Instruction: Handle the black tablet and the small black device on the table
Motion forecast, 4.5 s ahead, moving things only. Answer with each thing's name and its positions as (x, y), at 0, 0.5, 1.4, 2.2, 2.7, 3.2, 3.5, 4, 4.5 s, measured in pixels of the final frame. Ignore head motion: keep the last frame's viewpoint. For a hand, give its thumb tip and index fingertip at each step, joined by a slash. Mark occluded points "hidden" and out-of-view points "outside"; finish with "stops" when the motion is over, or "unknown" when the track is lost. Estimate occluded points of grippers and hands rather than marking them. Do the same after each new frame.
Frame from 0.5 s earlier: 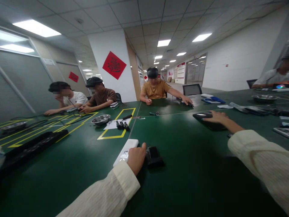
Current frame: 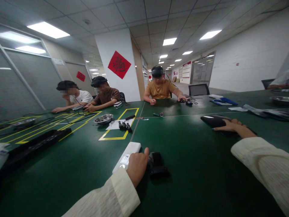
black glossy tablet: (225, 125) (223, 125) (187, 147) (187, 163) stops
small black device: (158, 165) (158, 165) (158, 165) (158, 165) (158, 165) (158, 165) (158, 165) (158, 165) (155, 170)

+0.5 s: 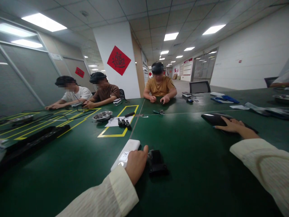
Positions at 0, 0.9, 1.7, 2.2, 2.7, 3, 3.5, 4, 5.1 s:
black glossy tablet: (224, 124) (187, 145) (186, 162) stops
small black device: (157, 163) (157, 163) (157, 163) (157, 163) (157, 163) (157, 163) (157, 163) (154, 168) (186, 140)
right hand: (217, 124)/(223, 118) (170, 157)/(179, 137) (223, 122)/(227, 119) (221, 122)/(226, 125) unknown

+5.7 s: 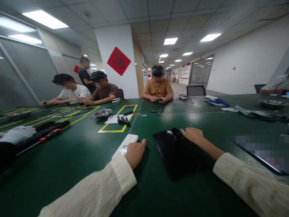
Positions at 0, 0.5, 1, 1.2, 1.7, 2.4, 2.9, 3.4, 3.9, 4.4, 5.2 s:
black glossy tablet: (178, 153) (178, 153) (178, 153) (178, 153) (178, 153) (177, 150) (174, 143) (167, 149) (167, 150) stops
left hand: (140, 146)/(143, 144) (159, 138)/(158, 145) (158, 145)/(159, 154) (159, 144)/(159, 154) (156, 144)/(157, 150) (150, 139)/(152, 143) (156, 142)/(158, 144) (155, 144)/(156, 148) (156, 145)/(158, 149) (157, 146)/(156, 148) (158, 144)/(158, 151)
right hand: (182, 130)/(187, 136) (185, 124)/(183, 126) (163, 149)/(160, 148) (163, 148)/(161, 148) (169, 138)/(167, 129) (182, 127)/(177, 124) (183, 132)/(179, 128) (175, 141)/(171, 137) stops

